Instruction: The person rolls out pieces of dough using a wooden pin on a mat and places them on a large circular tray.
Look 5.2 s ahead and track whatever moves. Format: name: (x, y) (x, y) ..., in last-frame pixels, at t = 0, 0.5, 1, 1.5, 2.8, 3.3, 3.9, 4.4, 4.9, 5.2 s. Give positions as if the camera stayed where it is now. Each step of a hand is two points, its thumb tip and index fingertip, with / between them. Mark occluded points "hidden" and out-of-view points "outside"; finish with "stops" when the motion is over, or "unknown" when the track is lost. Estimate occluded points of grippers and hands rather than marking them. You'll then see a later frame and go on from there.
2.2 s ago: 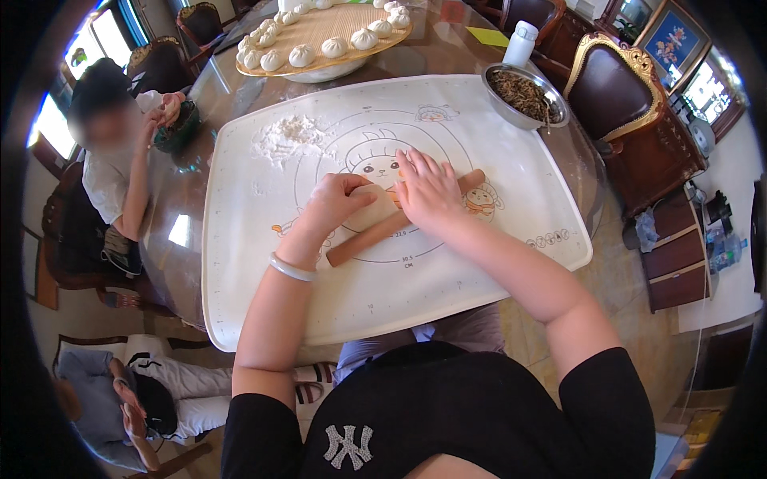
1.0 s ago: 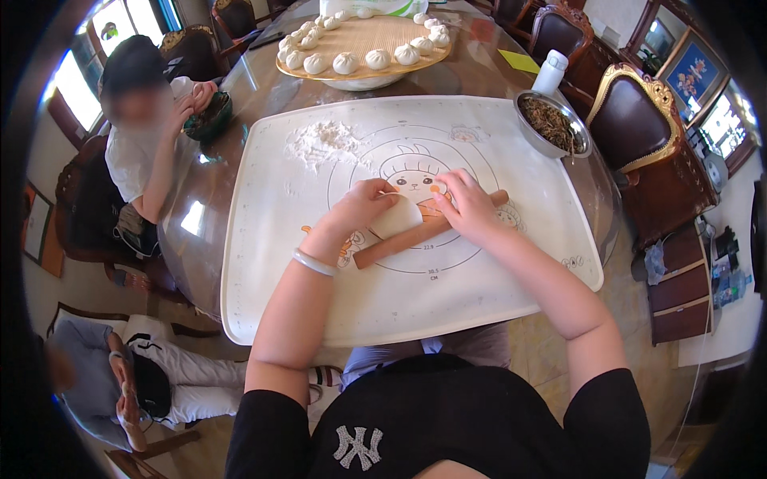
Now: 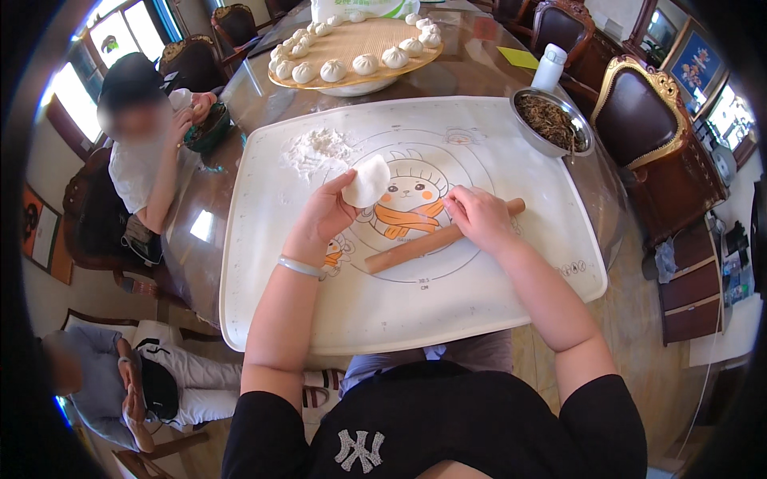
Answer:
wooden rolling pin: (446, 237) (446, 237) (446, 238) (447, 237) (444, 239) (442, 237) (447, 247) (486, 190) (482, 202) (482, 202)
round dough wrapper: (366, 182) (351, 187) (365, 197) (366, 197) (391, 227) (390, 226) (388, 220) (362, 192) (393, 208) (401, 220)
left hand: (351, 169)/(366, 169) (342, 171)/(355, 170) (356, 179)/(373, 177) (366, 181)/(379, 178) (398, 220)/(412, 199) (397, 214)/(410, 199) (388, 194)/(404, 190) (359, 174)/(362, 165) (389, 187)/(402, 175) (396, 195)/(407, 183)
right hand: (446, 201)/(454, 204) (447, 202)/(453, 205) (446, 203)/(454, 207) (447, 204)/(453, 207) (417, 239)/(417, 198) (418, 229)/(420, 189) (446, 263)/(439, 226) (500, 203)/(506, 190) (396, 208)/(394, 196) (411, 213)/(403, 214)

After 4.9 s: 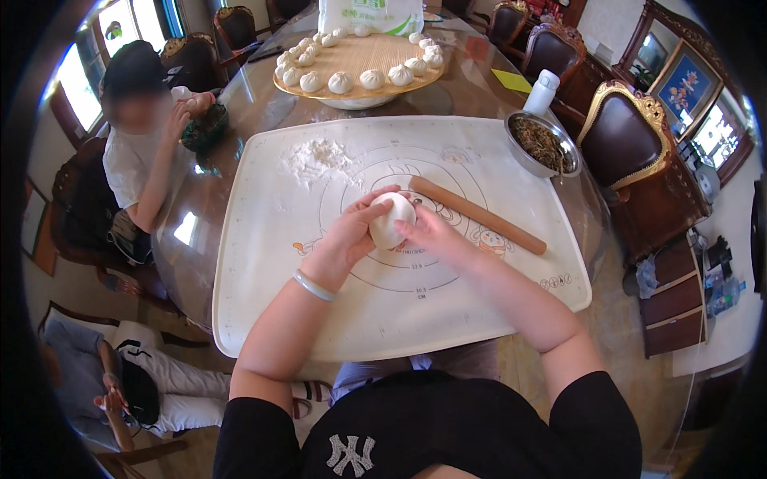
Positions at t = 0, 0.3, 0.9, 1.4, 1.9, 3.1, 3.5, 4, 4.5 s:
round dough wrapper: (391, 220) (398, 232) (415, 236) (417, 239) (412, 244) (410, 249) stops
left hand: (388, 200)/(400, 190) (395, 208)/(405, 197) (410, 224)/(414, 219) (418, 235)/(416, 239) (416, 239)/(416, 239) (423, 244)/(423, 244) (417, 239)/(420, 245) stops
right hand: (395, 221)/(391, 209) (409, 226)/(400, 227) (422, 220)/(423, 215) (421, 221)/(421, 216) (414, 231)/(414, 224) (412, 234)/(412, 227) (417, 228)/(416, 223) stops

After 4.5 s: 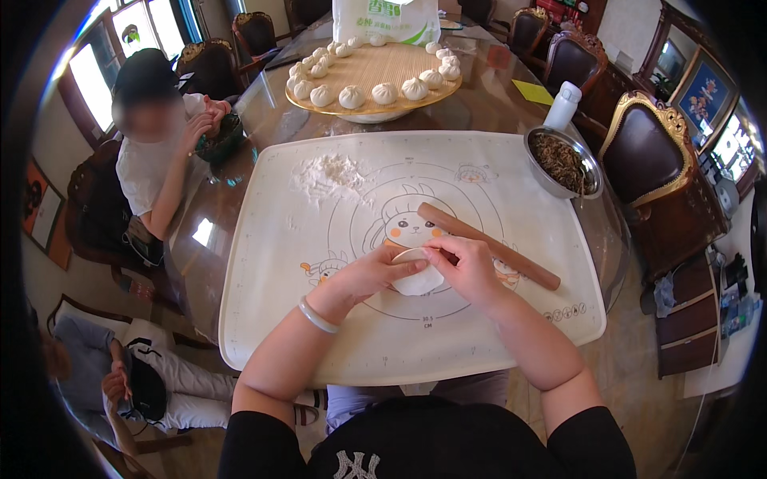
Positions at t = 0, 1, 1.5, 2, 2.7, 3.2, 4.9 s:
round dough wrapper: (416, 272) (349, 216) (284, 206) (272, 209) (269, 203) (272, 206) (264, 208)
left hand: (424, 262)/(425, 266) (329, 201)/(350, 194) (264, 202)/(279, 191) (255, 206)/(263, 193) (256, 205)/(263, 194) (256, 208)/(264, 198) (246, 196)/(244, 194)

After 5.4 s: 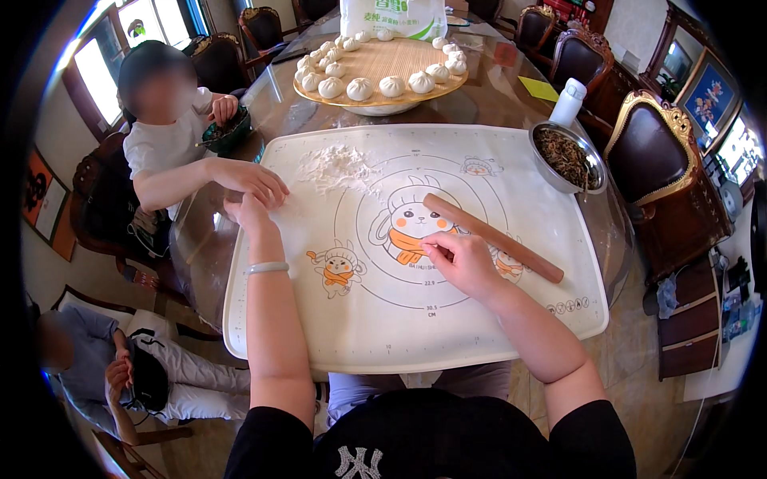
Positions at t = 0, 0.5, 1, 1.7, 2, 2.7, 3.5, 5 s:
round dough wrapper: (261, 183) (249, 157) (229, 108) stops
left hand: (251, 186)/(233, 190) (257, 182)/(249, 164) (434, 235)/(436, 219) (430, 262)/(442, 235) stops
right hand: (427, 249)/(427, 247) (430, 241)/(429, 238) (427, 247)/(429, 245) (428, 268)/(424, 257) (427, 270)/(423, 258) unknown

